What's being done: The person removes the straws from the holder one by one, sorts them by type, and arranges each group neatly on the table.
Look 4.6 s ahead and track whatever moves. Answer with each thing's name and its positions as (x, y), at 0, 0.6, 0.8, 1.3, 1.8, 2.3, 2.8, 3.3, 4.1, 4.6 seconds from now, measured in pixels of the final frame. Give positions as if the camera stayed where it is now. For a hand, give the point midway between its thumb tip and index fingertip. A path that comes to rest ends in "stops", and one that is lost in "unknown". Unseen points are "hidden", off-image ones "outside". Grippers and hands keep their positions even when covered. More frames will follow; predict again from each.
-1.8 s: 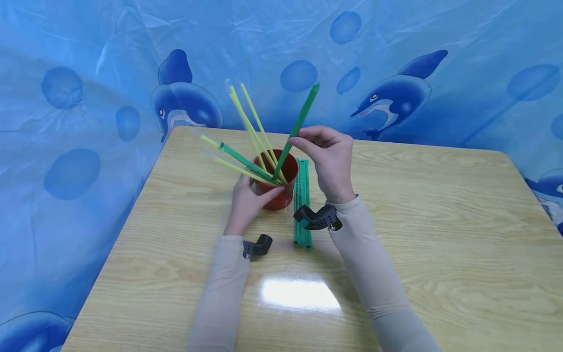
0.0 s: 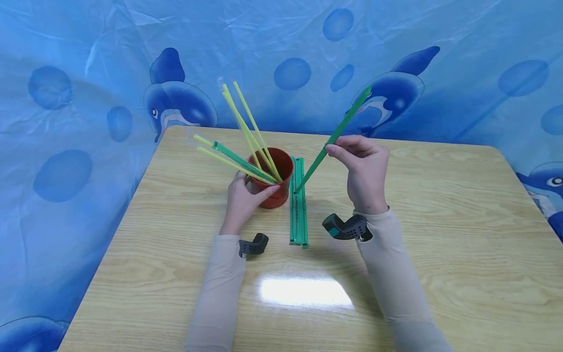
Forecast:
green wrapped straw: (333, 140) (335, 155) (335, 158) (331, 169) (324, 181) (316, 193) (312, 198) stops
right hand: (335, 144) (339, 155) (339, 158) (335, 165) (329, 171) (322, 179) (317, 184) (313, 186) stops

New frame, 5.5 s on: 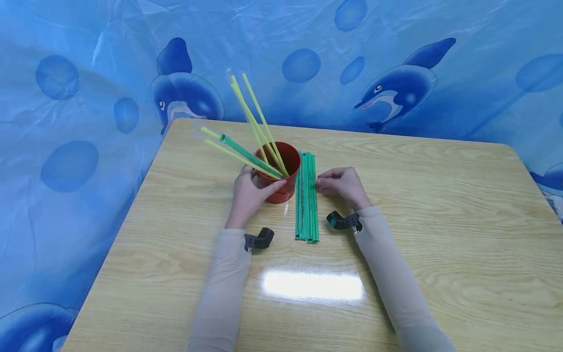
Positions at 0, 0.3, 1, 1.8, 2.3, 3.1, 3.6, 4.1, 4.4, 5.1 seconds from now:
green wrapped straw: (250, 157) (250, 157) (250, 157) (250, 157) (250, 157) (250, 158) (250, 159) (252, 160) (252, 159) (262, 146)
right hand: (320, 179) (320, 173) (300, 156) (266, 152) (261, 159) (261, 162) (263, 163) (263, 166) (262, 165) (270, 156)

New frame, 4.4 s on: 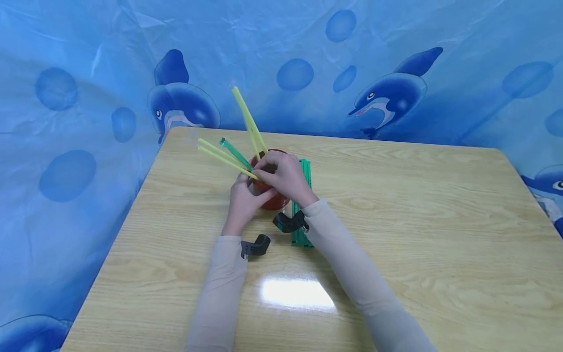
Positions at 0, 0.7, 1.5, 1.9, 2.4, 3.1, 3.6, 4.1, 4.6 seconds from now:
green wrapped straw: (247, 165) (257, 152) (276, 146) (289, 136) (332, 125) (368, 132) (352, 147) (340, 169) (328, 188)
right hand: (258, 171) (265, 162) (282, 152) (293, 146) (329, 134) (359, 138) (353, 151) (345, 164) (335, 178)

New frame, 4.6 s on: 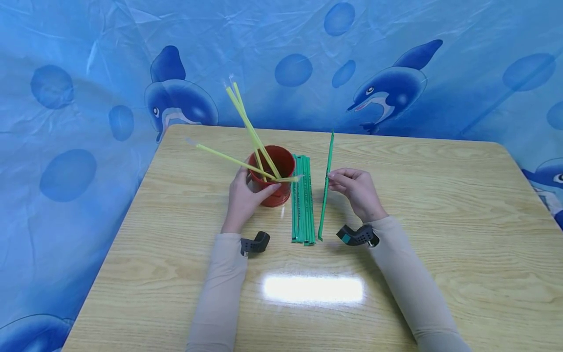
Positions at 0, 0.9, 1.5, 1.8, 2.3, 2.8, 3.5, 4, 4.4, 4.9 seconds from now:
green wrapped straw: (326, 185) (319, 194) (319, 197) (317, 196) (322, 200) stops
right hand: (334, 175) (324, 183) (322, 186) (322, 186) (322, 183) (307, 176) (285, 179) (284, 180) (281, 182) (284, 178)

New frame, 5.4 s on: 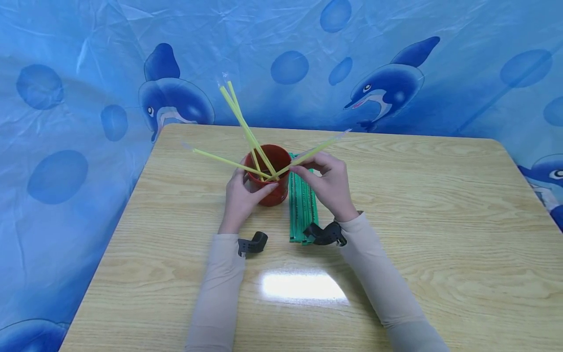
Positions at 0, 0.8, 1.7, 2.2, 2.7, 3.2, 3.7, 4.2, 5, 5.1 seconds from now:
yellow wrapped straw: (300, 161) (330, 147) (367, 136) (383, 131) (386, 135) (380, 157) (365, 176) (349, 193) (343, 200) (343, 200)
right hand: (297, 167) (326, 153) (363, 137) (379, 134) (385, 138) (380, 158) (369, 171) (352, 183) (346, 190) (346, 190)

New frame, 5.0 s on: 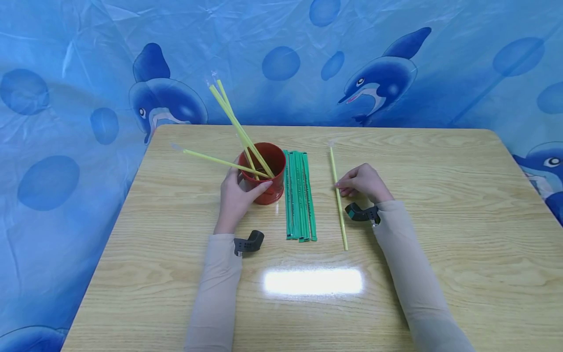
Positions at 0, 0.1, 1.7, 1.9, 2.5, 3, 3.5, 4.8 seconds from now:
right hand: (341, 186) (341, 186) (343, 186) (343, 185) (339, 169) (314, 165) (278, 165) (245, 167)

